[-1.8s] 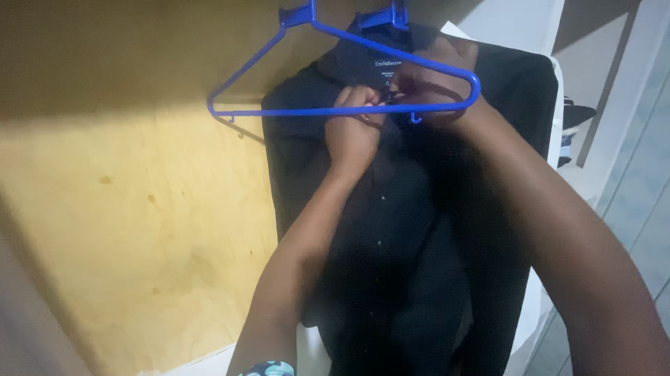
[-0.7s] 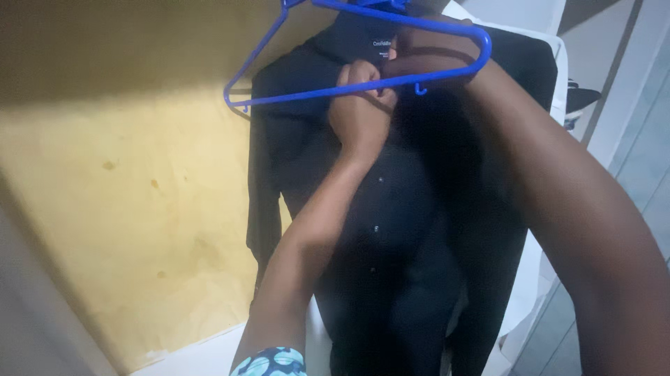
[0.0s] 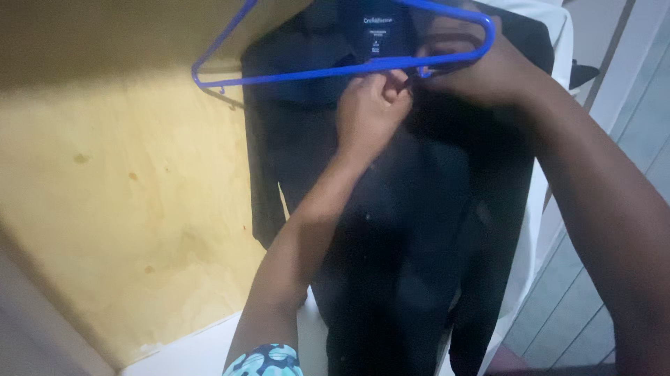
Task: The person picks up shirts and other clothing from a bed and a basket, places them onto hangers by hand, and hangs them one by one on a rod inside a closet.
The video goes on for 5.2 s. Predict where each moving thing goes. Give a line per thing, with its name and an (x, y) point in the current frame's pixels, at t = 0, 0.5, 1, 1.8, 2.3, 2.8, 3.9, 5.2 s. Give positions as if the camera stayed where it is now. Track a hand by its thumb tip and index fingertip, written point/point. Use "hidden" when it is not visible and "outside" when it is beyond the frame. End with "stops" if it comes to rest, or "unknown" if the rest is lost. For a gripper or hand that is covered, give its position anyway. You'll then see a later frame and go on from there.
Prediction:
black button-up shirt: (396, 188) (391, 190) (392, 193) (394, 194) (393, 195) (394, 194) (392, 191) (388, 199)
left hand: (405, 95)/(395, 84) (360, 116)/(357, 102) (369, 124)/(365, 114) (377, 121)/(373, 115) (379, 122)/(381, 119) (375, 113)/(375, 114) (373, 115)/(370, 94) (378, 123)/(375, 106)
right hand: (424, 75)/(424, 60) (370, 103)/(368, 98) (382, 104)/(386, 96) (389, 115)/(393, 101) (392, 111)/(390, 102) (391, 108)/(392, 90) (400, 90)/(394, 86) (393, 113)/(393, 90)

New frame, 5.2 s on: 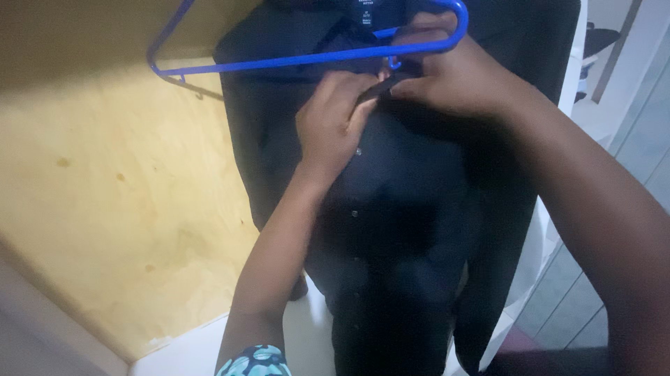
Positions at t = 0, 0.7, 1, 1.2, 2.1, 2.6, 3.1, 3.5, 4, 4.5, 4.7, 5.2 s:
black button-up shirt: (389, 178) (388, 179) (386, 181) (387, 181) (385, 173) (381, 179) (377, 173) (384, 169) (361, 164) (343, 154) (329, 187) (320, 228)
left hand: (376, 98)/(372, 79) (361, 88)/(354, 79) (365, 94)/(358, 87) (368, 94)/(365, 84) (371, 90)/(356, 87) (376, 129)/(360, 106) (334, 82)/(312, 57) (352, 17)/(307, 39) outside outside outside (205, 86)/(196, 93)
right hand: (392, 86)/(391, 61) (381, 84)/(384, 59) (376, 84)/(384, 59) (383, 82)/(391, 62) (385, 85)/(388, 64) (402, 113)/(403, 106) (444, 67)/(449, 61) (529, 1)/(523, 18) (501, 57)/(478, 54) (421, 124)/(412, 118) (401, 153)/(399, 157) (393, 182)/(392, 181)

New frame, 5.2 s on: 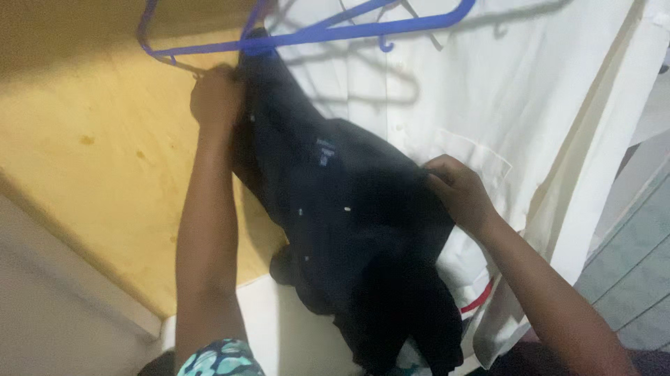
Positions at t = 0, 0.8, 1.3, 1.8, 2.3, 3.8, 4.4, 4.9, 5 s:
black button-up shirt: (351, 219) outside hidden hidden hidden hidden outside outside outside
left hand: (240, 75)/(232, 82) (128, 264)/(116, 263) unknown
right hand: (429, 175)/(428, 174) (350, 356)/(337, 324) outside outside outside outside outside outside outside

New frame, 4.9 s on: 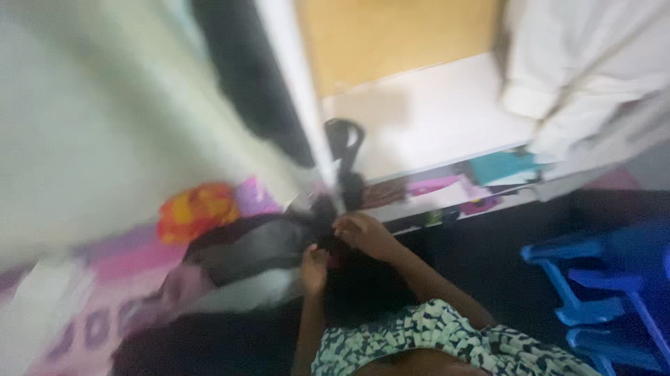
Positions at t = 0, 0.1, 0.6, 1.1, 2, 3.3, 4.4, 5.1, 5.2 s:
white button-up shirt: (586, 63) (586, 63) (586, 63) (586, 63) outside outside outside outside outside
left hand: (323, 246)/(314, 245) (351, 233)/(346, 231) (478, 204)/(477, 194) (529, 179)/(525, 173) outside outside outside outside outside
right hand: (341, 232)/(339, 227) (361, 223)/(361, 219) (487, 186)/(484, 177) (541, 183)/(539, 177) outside outside outside outside outside

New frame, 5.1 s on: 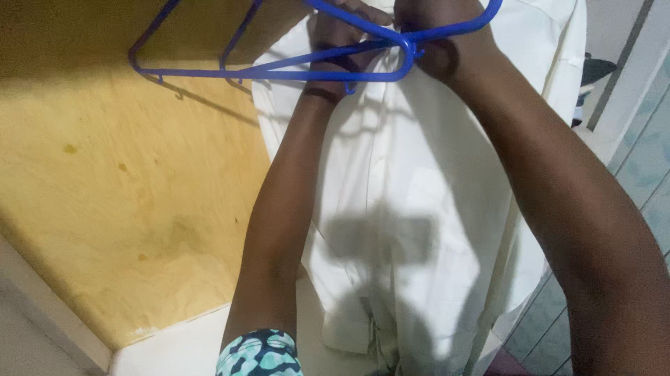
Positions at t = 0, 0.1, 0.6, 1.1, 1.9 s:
white button-up shirt: (419, 178) (419, 177) (418, 175) (407, 185) (416, 194)
left hand: (397, 38)/(384, 24) (397, 31)/(387, 22) (381, 12)/(374, 4) (345, 49)/(340, 45) (385, 95)/(372, 66)
right hand: (401, 29)/(406, 30) (402, 30)/(408, 27) (411, 33)/(414, 30) (438, 82)/(438, 70) (386, 92)/(383, 87)

